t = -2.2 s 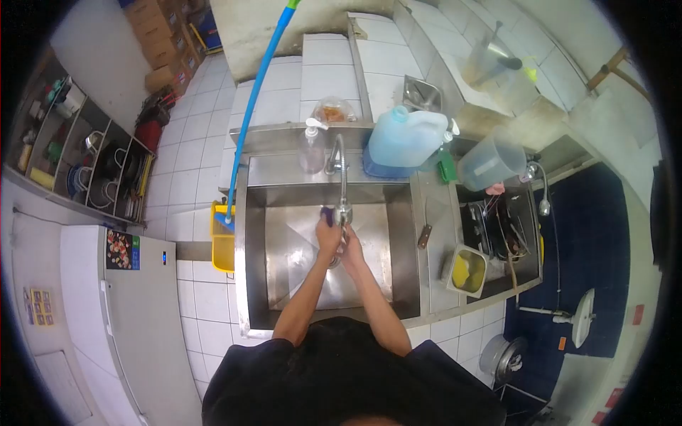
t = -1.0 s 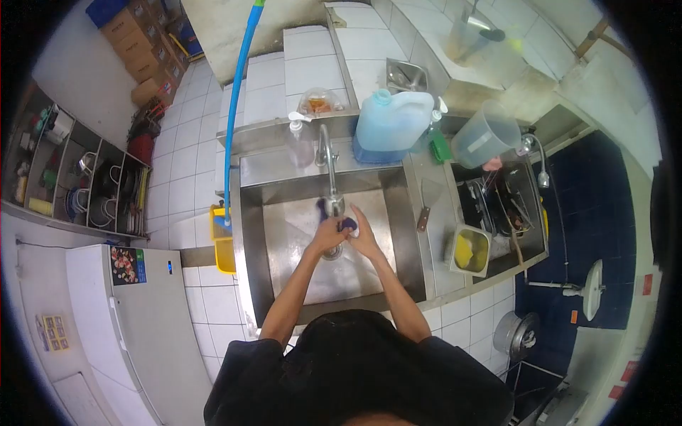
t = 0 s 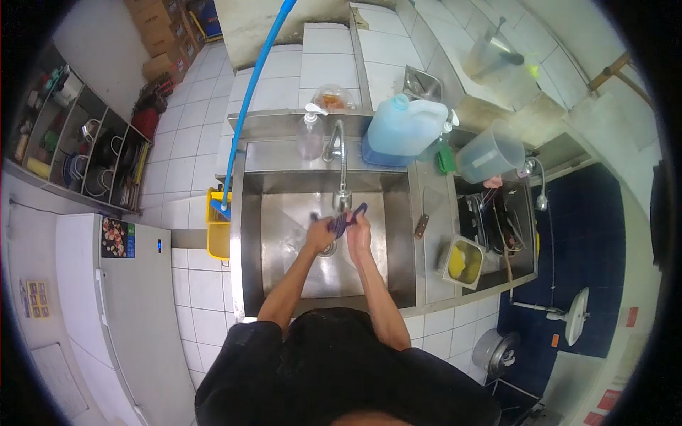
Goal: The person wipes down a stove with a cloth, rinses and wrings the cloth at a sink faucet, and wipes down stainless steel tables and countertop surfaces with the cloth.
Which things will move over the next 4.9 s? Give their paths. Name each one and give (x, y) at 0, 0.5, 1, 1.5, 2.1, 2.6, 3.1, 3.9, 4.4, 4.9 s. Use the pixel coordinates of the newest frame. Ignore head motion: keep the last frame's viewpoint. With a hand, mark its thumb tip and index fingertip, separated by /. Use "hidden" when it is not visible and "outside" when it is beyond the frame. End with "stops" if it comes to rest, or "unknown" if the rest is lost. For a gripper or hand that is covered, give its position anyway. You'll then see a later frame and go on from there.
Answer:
purple cloth: (343, 222) (360, 227) (343, 227) (332, 222) (367, 223) (350, 232) (341, 224) hidden hidden hidden
left hand: (338, 228)/(338, 221) (348, 233)/(344, 224) (354, 224)/(349, 220) (336, 210)/(337, 216) (358, 226)/(358, 220) (353, 235)/(355, 225) (337, 208)/(338, 206) (344, 211)/(340, 207) (352, 206)/(349, 196) (345, 202)/(343, 194)
right hand: (359, 208)/(349, 216) (393, 210)/(384, 217) (346, 210)/(339, 213) (343, 208)/(337, 212) (387, 209)/(376, 213) (347, 216)/(338, 216) (344, 205)/(330, 210) (321, 229)/(328, 223) (350, 207)/(341, 205) (352, 208)/(339, 205)

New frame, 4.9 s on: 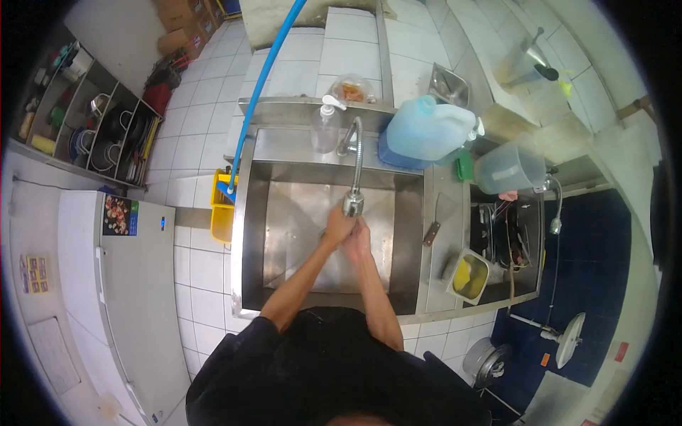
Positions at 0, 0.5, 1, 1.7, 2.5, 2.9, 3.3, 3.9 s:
purple cloth: hidden hidden (349, 231) (344, 226) (351, 228) (372, 234) (334, 231) (344, 222)
left hand: (356, 204)/(355, 194) (352, 209)/(352, 210) (339, 210)/(340, 214) (348, 224)/(350, 217) (356, 231)/(352, 219) (355, 235)/(351, 229) (347, 226)/(343, 222) (337, 228)/(334, 206)
right hand: (363, 211)/(350, 206) (364, 228)/(353, 224) (352, 221)/(339, 216) (350, 218)/(354, 209) (360, 219)/(361, 216) (399, 209)/(396, 210) (372, 220)/(365, 223) (357, 215)/(351, 214)

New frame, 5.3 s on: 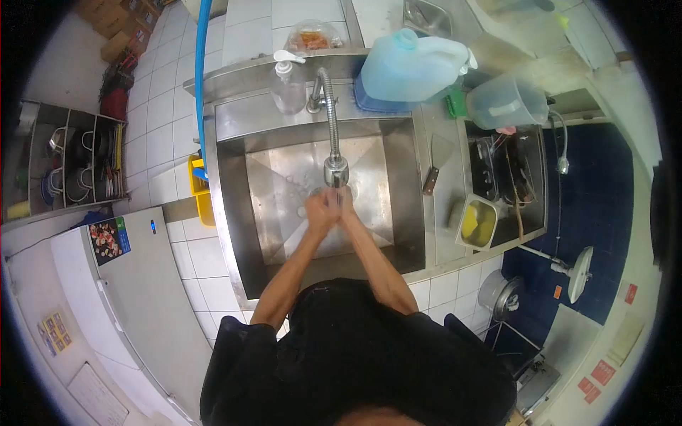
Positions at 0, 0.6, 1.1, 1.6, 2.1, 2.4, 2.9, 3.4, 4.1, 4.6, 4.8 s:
purple cloth: hidden (334, 194) (351, 194) (331, 197) (335, 205) (337, 200) (331, 196) (312, 215) (288, 290) (279, 320) (277, 330)
left hand: (330, 191)/(333, 198) (322, 190)/(317, 180) (339, 204)/(337, 191) (342, 196)/(337, 190) (334, 184)/(337, 189) (345, 191)/(343, 186) (346, 194)/(342, 198) (313, 202)/(317, 212) (302, 302)/(307, 287) (297, 254)/(307, 262) (293, 257)/(306, 261)
right hand: (329, 186)/(326, 193) (339, 174)/(339, 178) (368, 166)/(356, 172) (344, 176)/(334, 179) (340, 182)/(327, 188) (335, 206)/(329, 198) (319, 227)/(320, 220) (312, 231)/(318, 225) (291, 308)/(303, 304) (301, 267)/(309, 260) (311, 277)/(319, 268)

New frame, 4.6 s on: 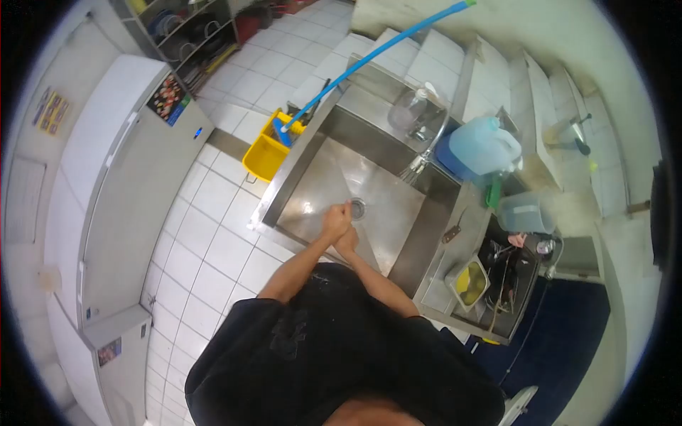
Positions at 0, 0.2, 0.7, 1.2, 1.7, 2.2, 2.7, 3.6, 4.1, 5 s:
purple cloth: (324, 220) (310, 230) (278, 253) (203, 348) outside outside outside outside outside outside
left hand: (352, 200)/(348, 217) (343, 205)/(343, 220) (273, 262)/(267, 251) (196, 393)/(203, 386) outside outside outside outside outside outside
right hand: (329, 227)/(336, 228) (330, 240)/(340, 239) (283, 255)/(273, 258) (196, 347)/(205, 340) outside outside outside outside stops

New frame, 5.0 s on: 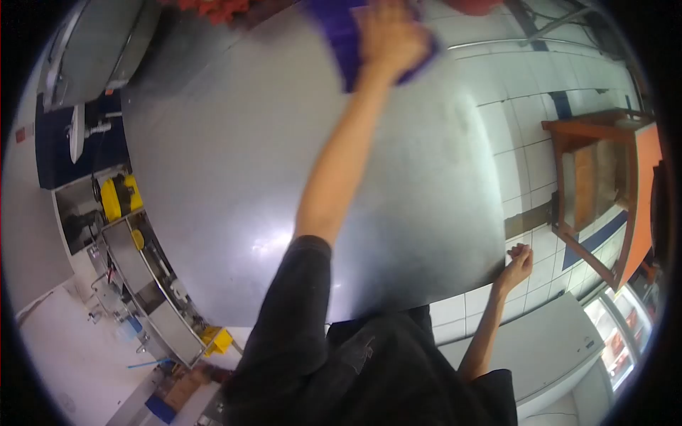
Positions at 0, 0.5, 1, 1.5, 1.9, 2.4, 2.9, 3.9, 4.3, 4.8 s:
purple cloth: (368, 37) (191, 189) (397, 249) (244, 306) (255, 266) (299, 284) (307, 282) (173, 239) (200, 108) (164, 240)
left hand: (421, 25)/outside (191, 188)/(176, 180) (431, 275)/(427, 249) (252, 289)/(232, 288) (289, 275)/(266, 255) (318, 305)/(312, 281) (321, 297)/(319, 274) (165, 226)/(153, 227) (229, 102)/(213, 82) (171, 237)/(157, 226)
right hand: (529, 247)/(516, 247) (527, 242)/(516, 243) (520, 246)/(516, 239) (523, 243)/(516, 231) (526, 249)/(518, 238) (525, 250)/(517, 243) (526, 251)/(515, 243) (525, 254)/(516, 247) (530, 250)/(530, 252) (525, 250)/(526, 257)

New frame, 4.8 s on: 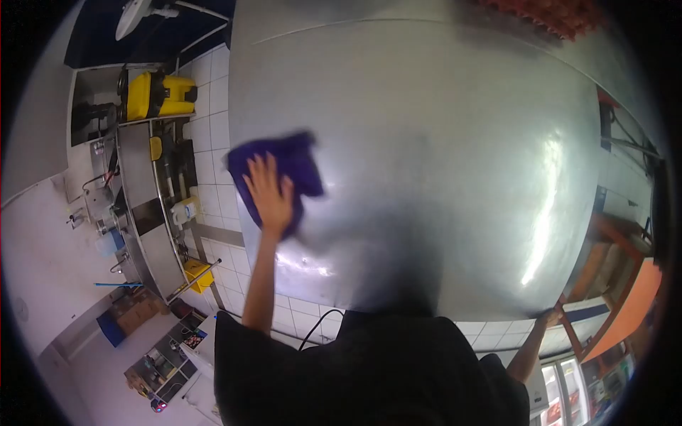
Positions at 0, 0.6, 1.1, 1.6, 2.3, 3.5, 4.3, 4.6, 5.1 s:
purple cloth: (275, 177) (270, 228) (246, 77) (263, 250) (517, 216) (318, 139) (533, 321) (462, 293) (271, 277)
left hand: (289, 177)/(270, 154) (280, 237)/(260, 224) (240, 63)/(227, 60) (245, 233)/(236, 234) (510, 262)/(529, 253) (329, 148)/(323, 124) (517, 335)/(528, 331) (369, 319)/(372, 308) (225, 277)/(229, 277)
right hand: (561, 302)/(556, 306) (560, 303)/(555, 307) (560, 306)/(557, 310) (558, 307)/(554, 309) (555, 307)/(547, 298) (557, 303)/(553, 294) (535, 337)/(538, 326) (429, 285)/(460, 279) (257, 288)/(267, 278)

